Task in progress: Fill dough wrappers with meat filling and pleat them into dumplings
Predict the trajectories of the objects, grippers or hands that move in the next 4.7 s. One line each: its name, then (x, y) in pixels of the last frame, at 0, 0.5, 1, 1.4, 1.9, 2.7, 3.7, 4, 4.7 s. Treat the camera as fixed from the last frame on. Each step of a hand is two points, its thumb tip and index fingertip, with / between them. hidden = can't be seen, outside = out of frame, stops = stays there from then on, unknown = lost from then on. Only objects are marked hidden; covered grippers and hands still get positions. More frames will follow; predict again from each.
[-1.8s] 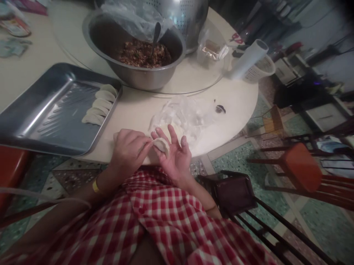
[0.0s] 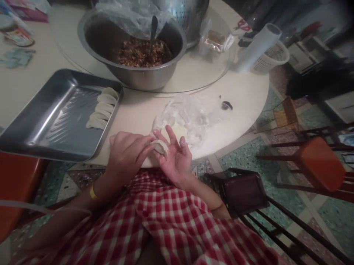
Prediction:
pleated dumpling: (158, 148) (154, 150) (152, 151) (154, 153) (155, 152) (155, 153) (153, 150) (148, 148) (141, 146)
left hand: (152, 147)/(153, 142) (148, 148)/(151, 140) (145, 149)/(151, 143) (152, 151)/(155, 152) (157, 153)/(156, 154) (155, 151)/(159, 149) (147, 145)/(146, 148) (139, 147)/(141, 148) (130, 149)/(131, 143)
right hand: (179, 135)/(166, 127) (175, 134)/(161, 127) (168, 136)/(154, 127) (166, 136)/(153, 128) (166, 135)/(153, 128) (168, 135)/(155, 129) (170, 135)/(158, 129) (168, 134)/(156, 128) (162, 132)/(149, 125)

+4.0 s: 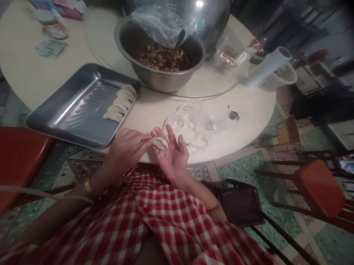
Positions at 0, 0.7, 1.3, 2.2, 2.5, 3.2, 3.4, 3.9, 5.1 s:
pleated dumpling: (159, 144) (153, 142) (115, 139) (107, 125) (104, 121) (111, 129) (109, 128) (106, 124) (106, 124)
left hand: (151, 142)/(151, 143) (142, 143)/(144, 138) (103, 138)/(109, 138) unknown
right hand: (179, 134)/(168, 127) (173, 131)/(161, 123) (134, 120)/(118, 115) (168, 116)/(158, 107) (172, 118)/(163, 107) (170, 120)/(161, 111) (171, 120)/(161, 111) (177, 130)/(167, 116) (196, 162)/(193, 157)

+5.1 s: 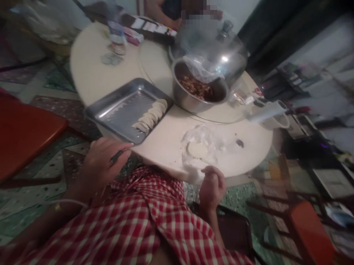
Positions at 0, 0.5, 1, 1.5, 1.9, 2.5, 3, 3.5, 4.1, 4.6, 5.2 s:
round dough wrapper: (197, 149) (197, 149) (196, 148) (198, 148) (197, 148) (198, 145) (193, 141) (194, 132) (188, 125) (186, 131) (187, 130)
metal spoon: (213, 84) (213, 84) (213, 84) (213, 84) (213, 84) (213, 84) (213, 84) (213, 84) (206, 80) (208, 81) (203, 78)
left hand: (128, 153)/(133, 148) (197, 141)/(195, 140) (199, 142)/(198, 141) (201, 143)/(201, 142) (201, 142)/(199, 144) (198, 140)/(201, 139) (187, 123)/(201, 133) (195, 123)/(204, 122) (188, 118)/(191, 115) (182, 121)/(186, 121) (184, 120)/(187, 119)
right hand: (214, 172)/(211, 168) (211, 152)/(208, 147) (205, 147)/(203, 141) (205, 148)/(205, 141) (205, 148)/(205, 141) (202, 148)/(199, 148) (205, 132)/(204, 135) (220, 116)/(217, 114) (203, 77)/(202, 83) (207, 78)/(204, 85) (199, 76)/(198, 85)

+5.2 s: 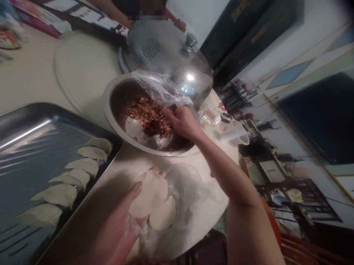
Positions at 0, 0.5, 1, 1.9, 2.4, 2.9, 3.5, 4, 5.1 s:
round dough wrapper: (149, 194) (150, 193) (148, 190) (146, 185) (148, 186) (148, 185) (148, 184) (157, 195) (174, 243)
metal spoon: (168, 112) (154, 116) (187, 149) (179, 208) (168, 215) (188, 177) (183, 116) (184, 110) (184, 110)
right hand: (164, 108)/(162, 119) (155, 110)/(152, 115) (207, 143)/(199, 145) (201, 236)/(193, 241) (199, 254)/(179, 257) (221, 199)/(211, 194) (183, 105)/(179, 113) (261, 187)/(245, 172) (199, 253)/(192, 215)

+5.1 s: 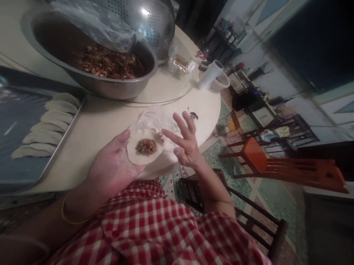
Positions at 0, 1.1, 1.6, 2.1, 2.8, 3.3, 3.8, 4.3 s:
round dough wrapper: (145, 147) (141, 146) (136, 145) (130, 142) (130, 141) (131, 142) (138, 140) (143, 142)
left hand: (135, 131)/(150, 127) (125, 129)/(149, 122) (117, 128)/(142, 120) (110, 124)/(138, 119) (106, 122)/(139, 117) (107, 125)/(142, 120) (112, 123)/(144, 119) (120, 126)/(147, 122)
right hand: (165, 149)/(158, 132) (191, 126)/(185, 125) (196, 122)/(191, 124) (159, 159)/(145, 140) (135, 178)/(130, 158) (123, 191)/(120, 163) (190, 126)/(187, 125) (163, 142)/(153, 127)

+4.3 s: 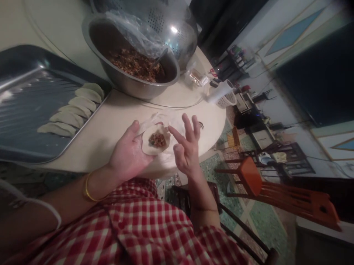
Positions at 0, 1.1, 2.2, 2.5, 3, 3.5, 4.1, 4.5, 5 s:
round dough wrapper: (157, 140) (155, 144) (148, 135) (149, 138) (151, 137) (154, 141) (156, 146) (154, 152) (154, 155)
left hand: (140, 122)/(163, 122) (145, 124)/(164, 121) (131, 120)/(161, 119) (131, 118)/(160, 119) (129, 115)/(159, 119) (139, 119)/(164, 126) (152, 132)/(166, 128) (162, 147)/(169, 144) (166, 153)/(169, 151)
right hand: (176, 142)/(168, 128) (165, 142)/(160, 129) (128, 171)/(134, 144) (130, 169)/(138, 141) (167, 166)/(162, 154) (168, 154)/(164, 149) (162, 159)/(160, 159) (157, 163)/(154, 166) (161, 159)/(160, 159)

